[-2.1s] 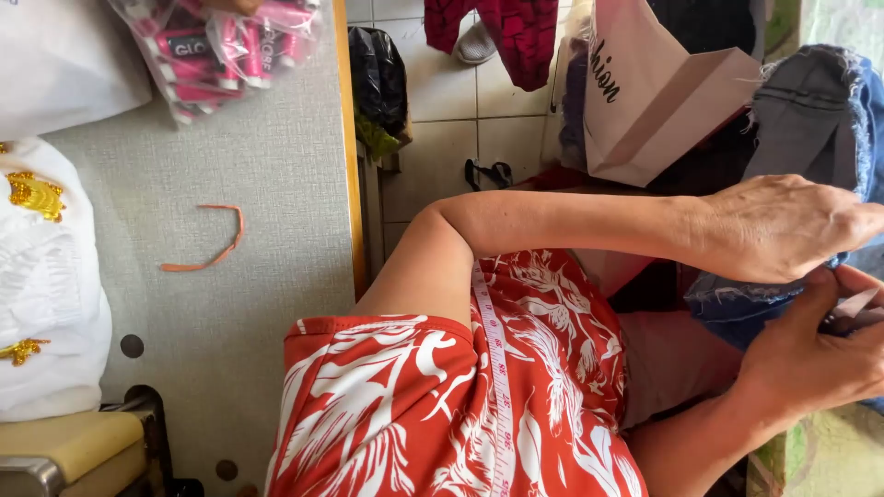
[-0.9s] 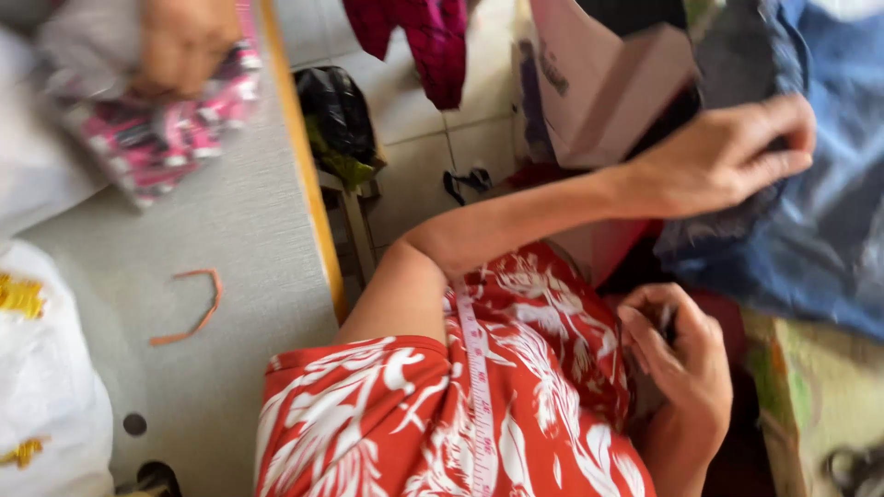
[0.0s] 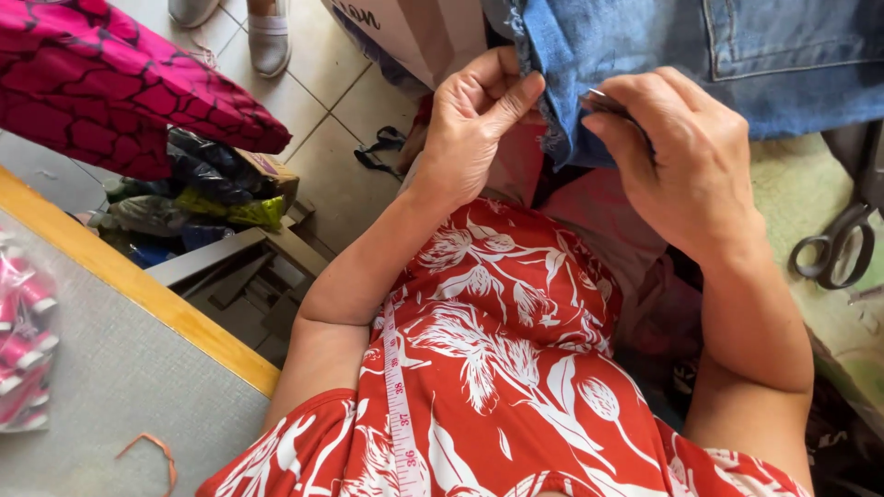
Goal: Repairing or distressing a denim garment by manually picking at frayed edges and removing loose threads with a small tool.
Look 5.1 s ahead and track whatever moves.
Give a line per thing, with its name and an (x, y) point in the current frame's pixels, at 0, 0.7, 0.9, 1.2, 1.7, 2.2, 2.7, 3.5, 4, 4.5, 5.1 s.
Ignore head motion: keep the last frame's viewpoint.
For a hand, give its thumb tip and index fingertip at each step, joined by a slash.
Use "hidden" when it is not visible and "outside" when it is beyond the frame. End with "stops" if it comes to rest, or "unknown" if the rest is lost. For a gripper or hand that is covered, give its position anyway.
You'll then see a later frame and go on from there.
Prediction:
blue denim garment: (663, 48) (663, 44) (662, 44) (635, 40) (611, 48) (617, 49) (611, 53) (608, 65) (598, 67) (654, 74) (662, 100)
small black thread snips: (605, 104) (580, 88) (574, 87) (585, 92) (577, 85) (582, 88) (576, 93) (661, 116) (649, 104) (664, 123) (656, 192)
left hand: (540, 80)/(545, 76) (547, 84)/(546, 78) (548, 82)/(545, 80) (549, 78)/(548, 85) (553, 77)/(541, 87) (554, 75)/(543, 88) (558, 81)/(561, 85) (572, 80)/(572, 87) (587, 90)/(590, 87) (582, 86)/(577, 93) (595, 112)/(583, 110)
right hand: (593, 110)/(603, 94) (574, 88)/(589, 91) (574, 88)/(588, 93) (573, 85)/(583, 87) (579, 79)/(592, 90) (579, 84)/(591, 87) (577, 87)/(582, 88) (586, 87)/(621, 103) (568, 82)/(612, 91) (607, 111)/(625, 122) (600, 144)/(629, 143)

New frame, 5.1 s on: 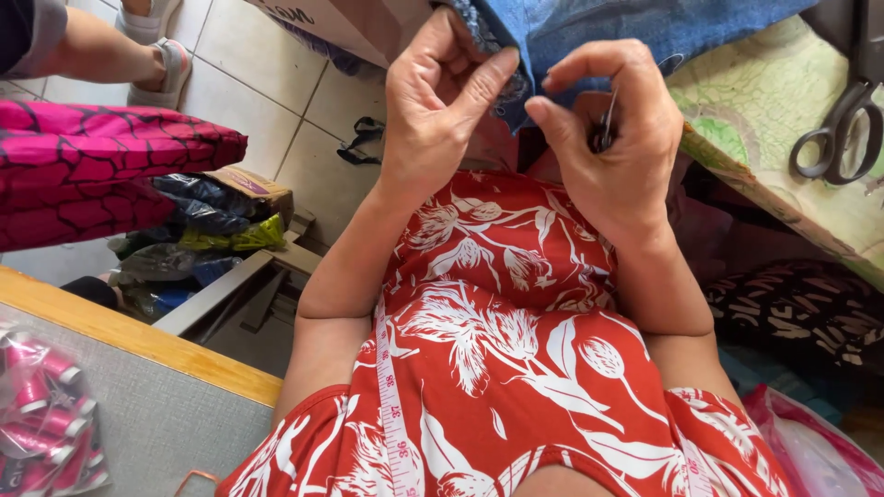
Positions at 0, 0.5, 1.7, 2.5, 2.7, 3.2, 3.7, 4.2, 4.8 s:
blue denim garment: (580, 25) (552, 37) hidden outside outside (628, 10) (604, 37) (646, 22) (626, 21)
small black thread snips: (605, 127) (626, 73) (714, 49) (636, 50) (636, 46) (649, 48) (662, 49) (665, 56) (668, 65)
left hand: (513, 58)/(500, 59) (516, 58)/(466, 2) unknown
right hand: (534, 89)/(563, 80) (564, 39)/(589, 31) (656, 51)/(693, 24) (611, 44)/(624, 44) (610, 39)/(622, 38) (637, 26)/(651, 34) (612, 17)/(625, 18) (709, 47)/(715, 52) (609, 23)/(631, 39)

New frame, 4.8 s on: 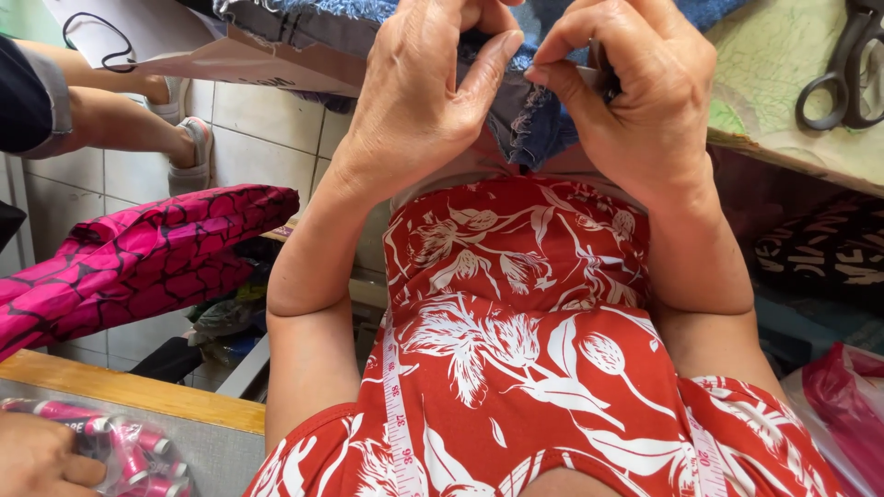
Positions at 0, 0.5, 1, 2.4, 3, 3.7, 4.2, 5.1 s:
blue denim garment: (541, 48) (541, 70) (556, 74) (537, 40) (536, 78) (491, 94) (473, 91) (441, 78)
small black thread snips: (601, 76) (581, 64) (696, 83) (615, 87) (597, 229) (574, 141) (553, 57) (450, 110)
left hand: (512, 40)/(503, 36) (525, 49)/(520, 33) (491, 17)/(481, 5) (517, 68)/(515, 70) (442, 93)/(438, 89) (428, 97)/(413, 87) (416, 115)/(406, 113) (425, 118)/(412, 123)
right hand: (531, 48)/(555, 60) (578, 25)/(603, 27) (626, 64)/(640, 85) (545, 73)/(567, 78) (558, 239)/(554, 221) unknown

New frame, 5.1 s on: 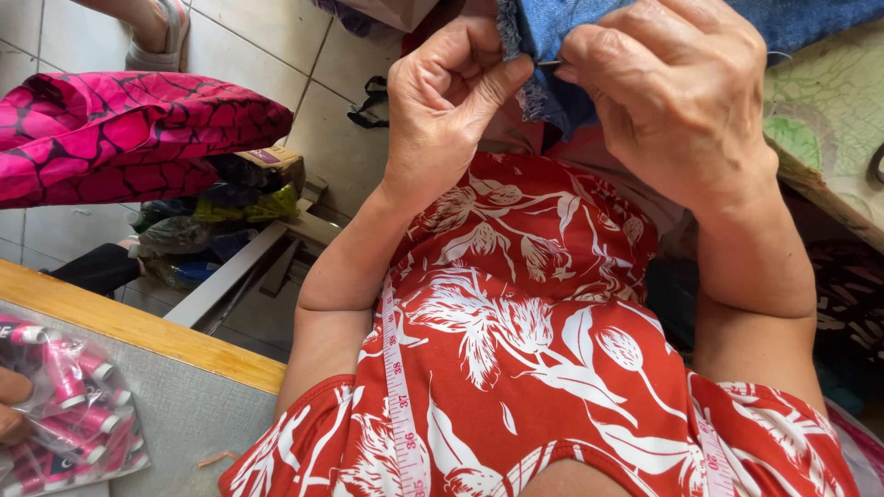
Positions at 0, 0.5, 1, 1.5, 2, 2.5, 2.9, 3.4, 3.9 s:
blue denim garment: (566, 21) (572, 37) (592, 48) (640, 59) (635, 55) (661, 71) (657, 45) (714, 36) (713, 27)
small black thread snips: (555, 64) (647, 94) (699, 91) (552, 212) (642, 168) (701, 229) (675, 134) (780, 89) (659, 88)
left hand: (530, 65)/(510, 68) (537, 59)/(528, 61) (557, 46)/(544, 57) outside/(475, 29) (570, 76)/(552, 60) (598, 71)/(533, 43) (596, 46)/(619, 16) (663, 24)/(636, 38) (652, 29)/(621, 51)
right hand: (559, 46)/(570, 52) (539, 104)/(602, 38) (627, 59)/(653, 63) (520, 214)/(535, 210) (565, 131)/(617, 95) (615, 219)/(638, 204) (637, 100)/(646, 97) (717, 81)/(755, 60) (646, 81)/(648, 84)

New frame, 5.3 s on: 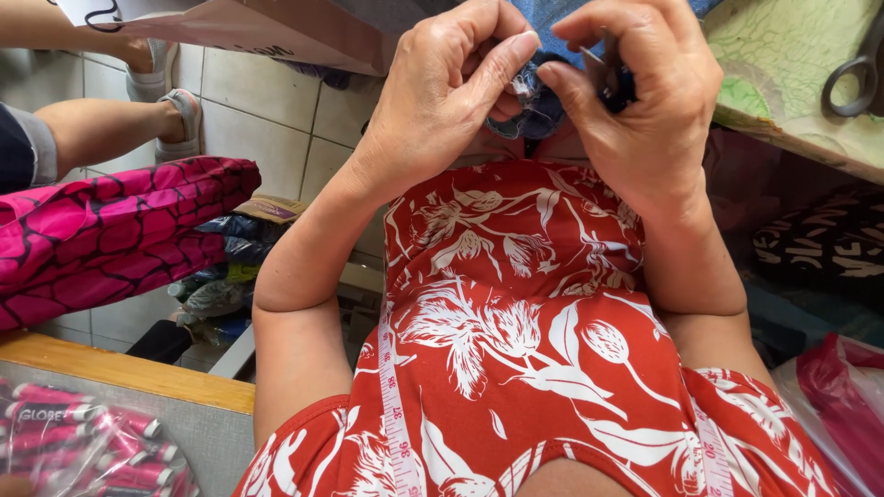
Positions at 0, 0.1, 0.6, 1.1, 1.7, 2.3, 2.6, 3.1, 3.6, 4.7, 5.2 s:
blue denim garment: (555, 28) (561, 26) (554, 35) (547, 34) (549, 35) (534, 33) (534, 17) (551, 47) (555, 32) (550, 19) (515, 23)
small black thread snips: (608, 72) (598, 80) (634, 83) (620, 83) (637, 135) (608, 124) (581, 83) (640, 152) (594, 123) (569, 98) (575, 86)
left hand: (534, 40)/(528, 66) (534, 40)/(526, 67) (524, 21)/(508, 59) outside/(480, 33) outside/(356, 15) (474, 9)/(451, 55) (488, 28)/(478, 49) (497, 70)/(483, 62) (489, 52)/(475, 75) (493, 55)/(478, 76) (495, 45)/(483, 74)
right hand: (545, 53)/(566, 46) (547, 48)/(566, 52) (563, 45)/(589, 54) (576, 43)/(589, 53) (585, 124)/(596, 129) (541, 76)/(549, 84) (507, 62)/(531, 75) (563, 146)/(591, 148) (526, 92)/(532, 98) (513, 82)/(538, 94) (528, 56)/(552, 60)

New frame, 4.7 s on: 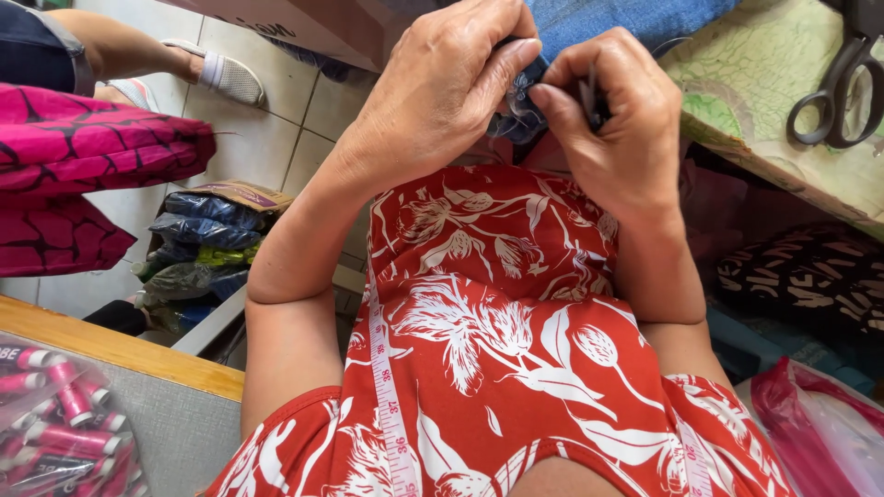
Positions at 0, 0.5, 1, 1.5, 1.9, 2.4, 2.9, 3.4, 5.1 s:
blue denim garment: (587, 21) (556, 20) (567, 19) (571, 32) (576, 30) (566, 42) (573, 29) (571, 30) (503, 63)
small black thread snips: (593, 99) (610, 82) (605, 100) (644, 102) (617, 112) (630, 102) (589, 111) (597, 117) hidden
left hand: (531, 47)/(514, 66) (534, 38)/(518, 65) (531, 40)/(516, 59) (530, 38)/(513, 59) (533, 43)/(517, 60) (506, 6)/(479, 39) (530, 45)/(516, 57) (524, 45)/(510, 57) (432, 80)/(424, 64)
right hand: (541, 79)/(564, 92) (570, 47)/(590, 56) (536, 80)/(570, 54) (594, 60)/(596, 68) (557, 82)/(572, 93) (577, 76)/(594, 85) (544, 71)/(554, 67) (540, 79)/(552, 73) unknown

